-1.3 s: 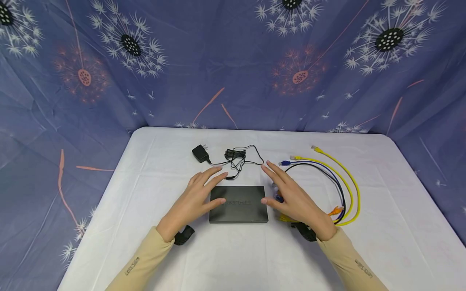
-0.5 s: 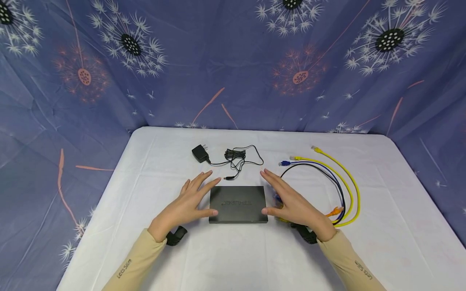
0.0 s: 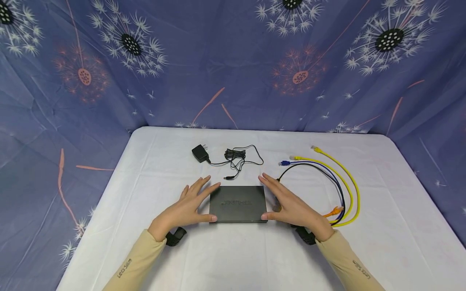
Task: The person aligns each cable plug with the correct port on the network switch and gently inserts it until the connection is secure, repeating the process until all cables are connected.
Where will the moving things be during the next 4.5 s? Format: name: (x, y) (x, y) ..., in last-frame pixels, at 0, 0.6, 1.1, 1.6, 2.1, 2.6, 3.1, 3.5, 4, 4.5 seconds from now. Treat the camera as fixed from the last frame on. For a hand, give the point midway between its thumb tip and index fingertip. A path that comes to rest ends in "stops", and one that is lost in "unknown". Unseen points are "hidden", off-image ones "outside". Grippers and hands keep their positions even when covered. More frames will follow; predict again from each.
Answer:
dark gray network switch: (238, 205) (238, 205) (238, 205) (238, 205) (238, 204) (238, 204) (239, 200) (241, 196) (245, 190) (246, 185)
right hand: (265, 198) (263, 203) (260, 205) (257, 205) (256, 205) (256, 204) (259, 201) (262, 199) (264, 195) (265, 191)

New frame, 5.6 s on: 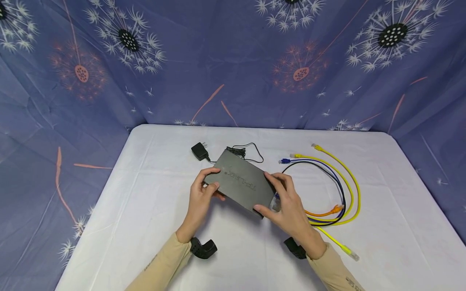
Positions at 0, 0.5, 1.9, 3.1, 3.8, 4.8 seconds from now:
dark gray network switch: (242, 182) (242, 188) (239, 197) (242, 187) (241, 182) (229, 183)
left hand: (222, 177) (221, 178) (222, 176) (231, 177) (238, 177) (229, 179)
right hand: (264, 189) (270, 190) (266, 204) (263, 197) (261, 195) (253, 191)

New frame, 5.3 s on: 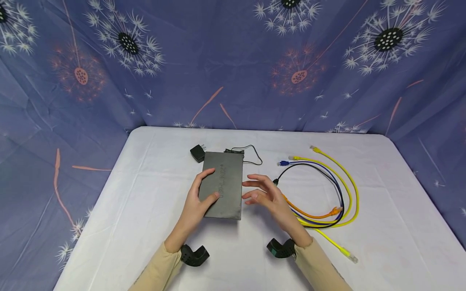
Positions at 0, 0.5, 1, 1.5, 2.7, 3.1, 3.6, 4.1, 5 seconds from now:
dark gray network switch: (221, 185) (214, 186) (208, 186) (205, 188) (197, 190) (198, 191) (201, 192) (204, 192) (210, 194)
left hand: (221, 181) (214, 182) (208, 183) (204, 185) (195, 189) (197, 189) (199, 189) (204, 189) (209, 191)
right hand: (254, 186) (255, 182) (254, 180) (251, 179) (246, 175) (244, 174) (248, 174) (253, 174) (261, 174)

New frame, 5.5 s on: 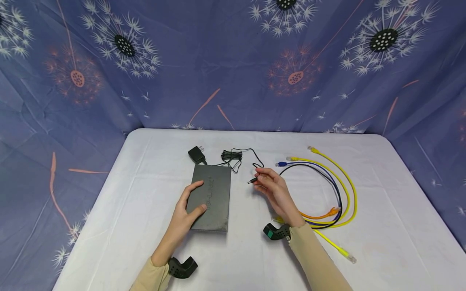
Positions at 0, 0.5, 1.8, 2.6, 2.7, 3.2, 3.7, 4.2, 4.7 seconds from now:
left hand: (208, 194) (209, 195) (212, 194) (217, 195) stops
right hand: (261, 175) (261, 176) (256, 176) (254, 174) stops

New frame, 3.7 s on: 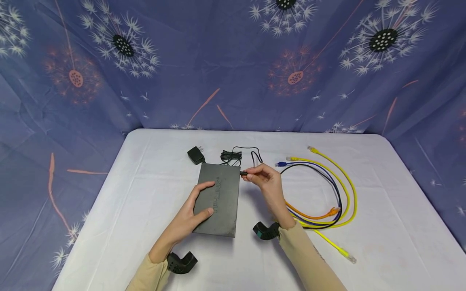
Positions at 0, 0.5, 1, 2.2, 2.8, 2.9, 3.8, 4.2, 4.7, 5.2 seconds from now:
right hand: (251, 174) (251, 174) (252, 174) (274, 174) (290, 179) (292, 179) (304, 187) (302, 193) (295, 196) (295, 196)

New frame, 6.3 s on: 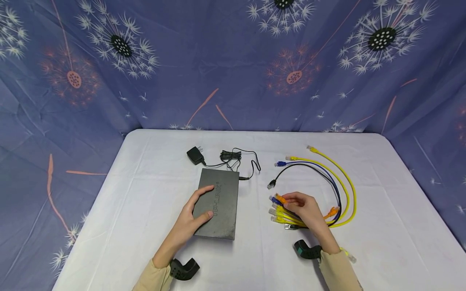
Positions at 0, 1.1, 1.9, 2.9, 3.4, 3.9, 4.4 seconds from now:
short orange ethernet cable: (293, 205) (300, 203) (313, 203) (310, 191) (306, 184) (300, 179) (294, 178)
right hand: (288, 201) (288, 195) (286, 193) (281, 191) (276, 188) (270, 185) (263, 182)

